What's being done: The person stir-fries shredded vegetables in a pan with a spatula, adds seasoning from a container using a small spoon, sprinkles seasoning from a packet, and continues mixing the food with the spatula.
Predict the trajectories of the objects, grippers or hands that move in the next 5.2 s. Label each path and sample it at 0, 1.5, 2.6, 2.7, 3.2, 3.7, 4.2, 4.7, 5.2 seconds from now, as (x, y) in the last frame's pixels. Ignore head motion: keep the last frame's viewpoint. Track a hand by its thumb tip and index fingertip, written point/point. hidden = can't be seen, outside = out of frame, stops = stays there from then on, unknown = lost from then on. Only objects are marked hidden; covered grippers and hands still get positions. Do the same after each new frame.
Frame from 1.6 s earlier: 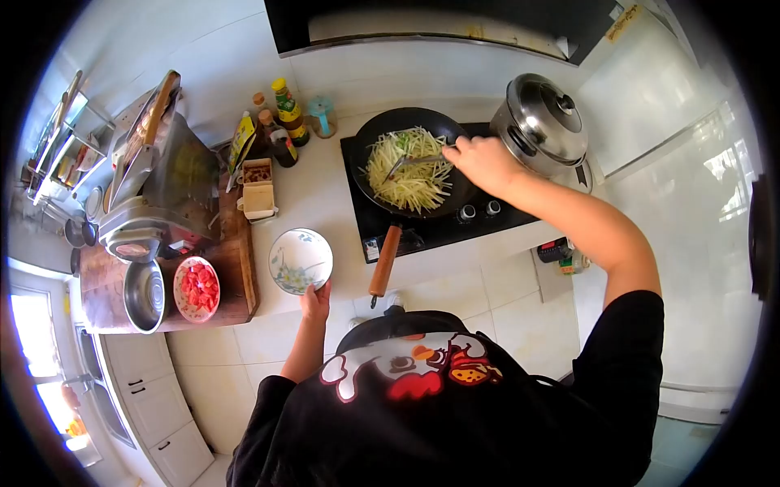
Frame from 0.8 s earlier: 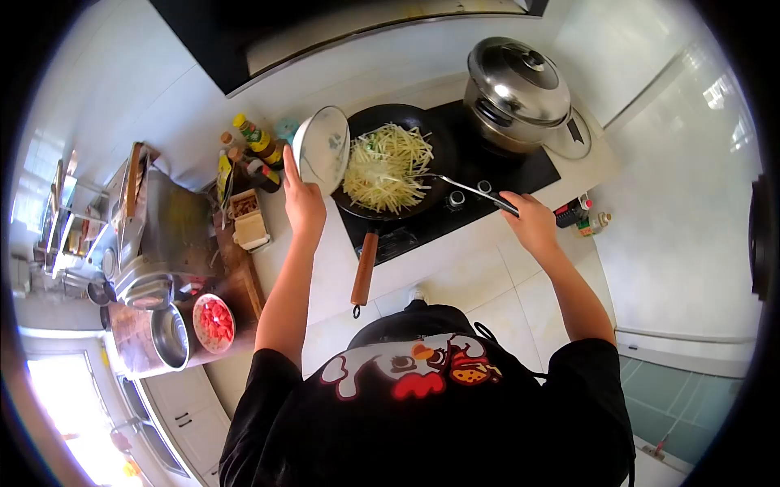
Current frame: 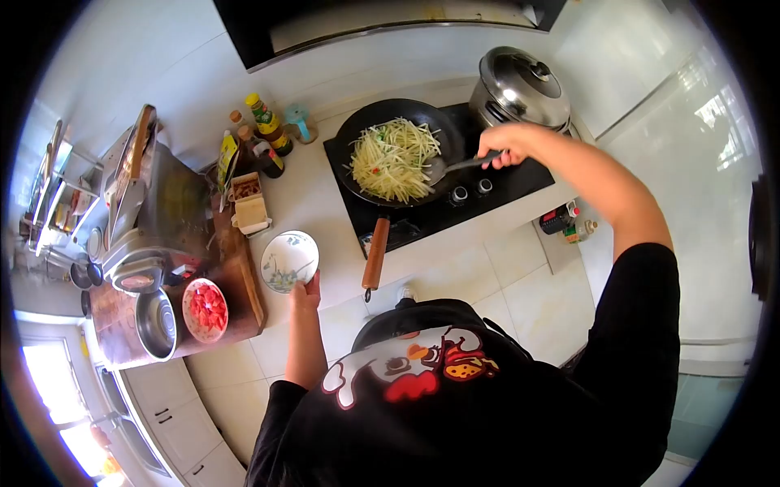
metal spatula with black handle: (461, 166) (446, 159) (395, 124) (389, 109) (396, 156) (445, 96) (418, 113) (429, 158) (405, 140)
shredded vegetables: (394, 159) (385, 146) (387, 159) stops
left hand: (301, 275)/(295, 266) (376, 256)/(383, 254) (369, 254)/(379, 255) (369, 253)/(378, 254) (368, 254)/(377, 254) (367, 252)/(377, 253) (362, 248)/(372, 249) (361, 252)/(372, 252) (370, 255)/(380, 255)
right hand: (481, 159)/(487, 167) (464, 167)/(470, 175) (418, 106)/(419, 107) (417, 98)/(418, 101) (429, 136)/(430, 134) (469, 88)/(475, 80) (454, 101)/(454, 97) (469, 136)/(469, 133) (443, 136)/(442, 131)

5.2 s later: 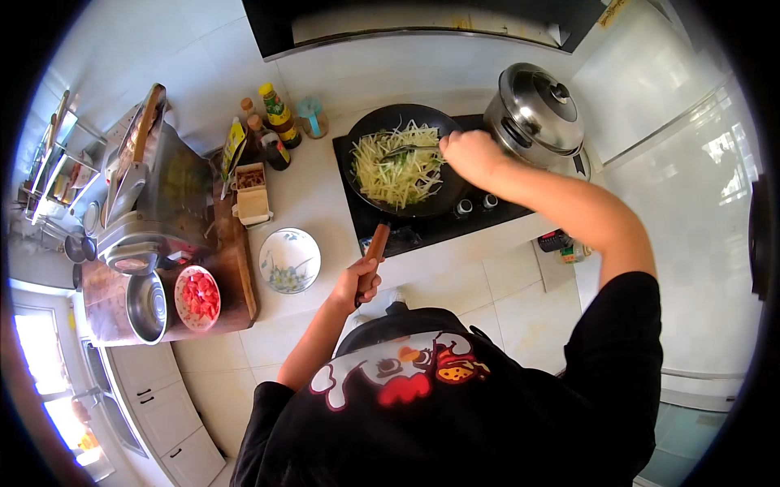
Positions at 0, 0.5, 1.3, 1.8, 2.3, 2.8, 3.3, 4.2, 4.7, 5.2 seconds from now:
metal spatula with black handle: (418, 149) (404, 154) (439, 183) (414, 173) stops
cream square seasoning container: (253, 206) (253, 206) (253, 206) (255, 206) (229, 206) (251, 208) (319, 185) (332, 169) (331, 168) (341, 174)
small seasoning spoon: hidden hidden hidden hidden hidden (262, 210) (341, 196) (399, 137) (388, 130) (357, 182)
left hand: (372, 262)/(381, 263) (374, 261)/(383, 261) (349, 262)/(358, 265) (232, 211)/(232, 202) (207, 224)/(204, 216) (230, 221)/(225, 209) (296, 190)/(293, 179) (311, 180)/(306, 172) (311, 180)/(306, 172) (320, 183)/(318, 173)
right hand: (458, 150)/(457, 145) (443, 138)/(433, 135) (472, 227)/(466, 198) (385, 207)/(379, 197) (262, 222)/(270, 213) (280, 221)/(276, 215) (353, 193)/(348, 197) (418, 139)/(415, 142) (405, 142)/(404, 141) (375, 195)/(372, 192)

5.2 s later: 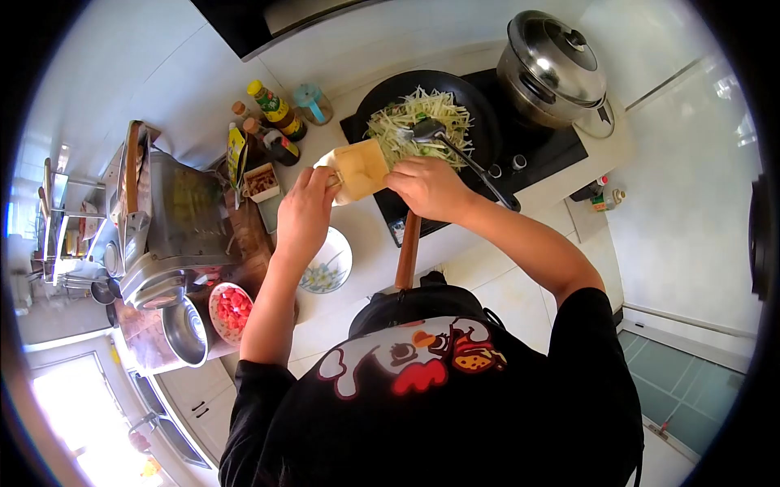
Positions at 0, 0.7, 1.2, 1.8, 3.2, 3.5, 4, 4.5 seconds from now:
metal spatula with black handle: (462, 156) (462, 156) (462, 156) (462, 156) (448, 137) (448, 121) (418, 115) (427, 160)
cream square seasoning container: (356, 170) (366, 157) (352, 169) (322, 192) (270, 210) stops
small seasoning spoon: (375, 177) (399, 135) (452, 83) hidden hidden hidden hidden hidden
left hand: (334, 187)/(329, 176) (348, 181)/(341, 178) (335, 189)/(327, 185) (297, 219)/(292, 210) (405, 240)/(422, 255) stops
right hand: (398, 187)/(395, 184) (434, 128)/(434, 136) (466, 91)/(467, 92) (335, 190)/(322, 173) (491, 146)/(488, 142) (483, 144)/(484, 140) (461, 133)/(460, 129) (472, 168)/(472, 168)

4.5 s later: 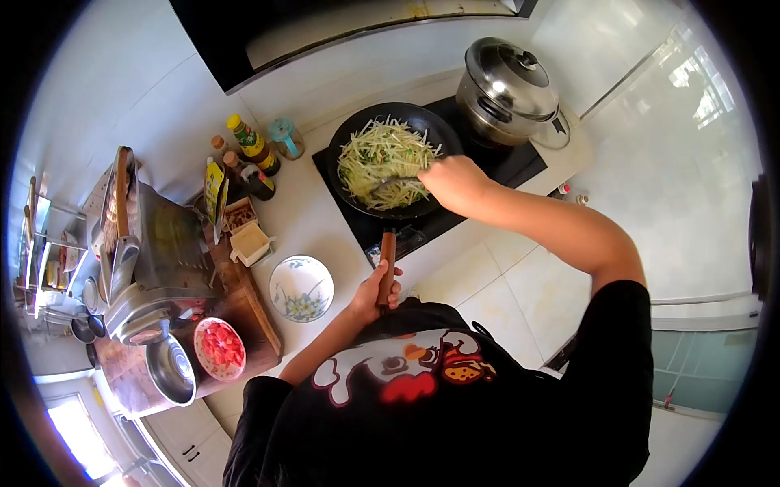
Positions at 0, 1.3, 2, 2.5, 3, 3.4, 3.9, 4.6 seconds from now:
metal spatula with black handle: (402, 181) (428, 169) (412, 185) (418, 180) (446, 132) (439, 177) (419, 152) (419, 207)
left hand: (383, 260)/(399, 274) (381, 261)/(397, 274) (379, 259)/(395, 273) (379, 260)/(395, 274) (387, 274)/(397, 277) (393, 273)/(399, 279) (389, 275)/(395, 280) (386, 274)/(393, 278)
right hand: (442, 185)/(442, 185) (467, 172)/(465, 178) (458, 190)/(454, 182) (461, 182)/(460, 180) (478, 136)/(493, 142) (456, 178)/(458, 194) (462, 161)/(469, 156) (436, 206)/(439, 223)

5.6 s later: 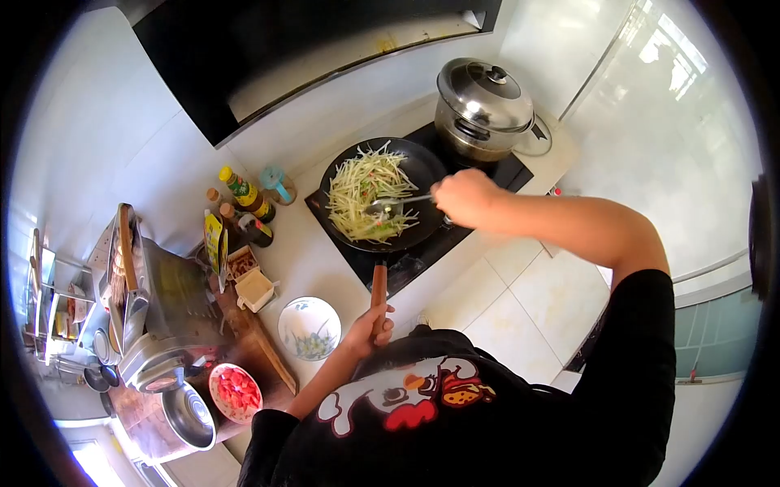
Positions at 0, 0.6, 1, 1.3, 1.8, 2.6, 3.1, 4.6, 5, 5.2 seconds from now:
metal spatula with black handle: (406, 201) (412, 152) (403, 156) (396, 135) (362, 163) (378, 175) (381, 200) (438, 189) (444, 166) (447, 166)
left hand: (383, 305)/(390, 311) (377, 305)/(386, 311) (367, 303)/(378, 309) (367, 302)/(379, 309) (356, 299)/(369, 307) (377, 302)/(387, 312) (380, 303)/(387, 313) outside unknown
right hand: (452, 205)/(455, 201) (434, 152)/(446, 152) (440, 142)/(437, 133) (422, 125)/(424, 115) (381, 131)/(375, 126) (415, 184)/(415, 181) (415, 183)/(416, 183) (479, 191)/(484, 185) (480, 165)/(491, 166) (487, 156)/(493, 160)

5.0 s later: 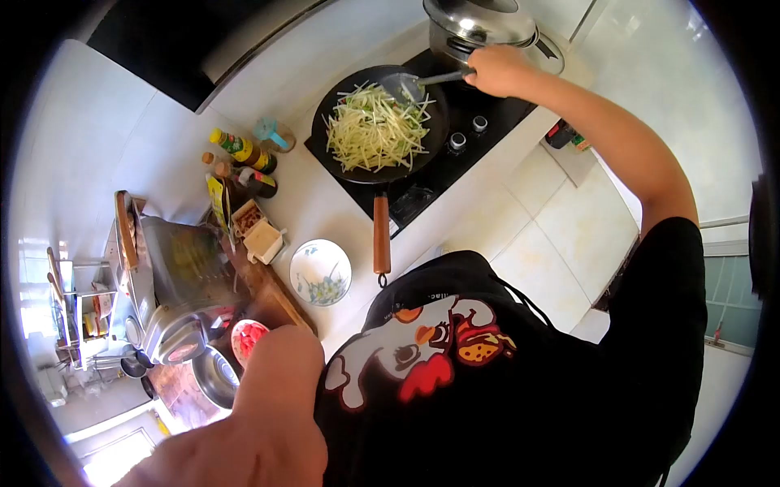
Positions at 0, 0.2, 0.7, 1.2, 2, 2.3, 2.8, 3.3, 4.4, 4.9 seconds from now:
metal spatula with black handle: (430, 80) (433, 80) (443, 93) (429, 125) (420, 87) (427, 140) (409, 166) (436, 139) (363, 106) (326, 102)
shredded vegetables: (375, 128) (375, 128) (375, 128) (365, 127) (361, 124) (361, 128) (367, 120) (378, 115) (356, 139) (360, 137)
right hand: (471, 75)/(485, 76) (477, 65)/(486, 69) (464, 79)/(474, 84) (439, 128)/(449, 135) (466, 82)/(475, 74) (448, 137)/(460, 143) (415, 159)/(412, 176) (472, 146)/(468, 165) (398, 83)/(401, 83) (369, 88)/(365, 85)

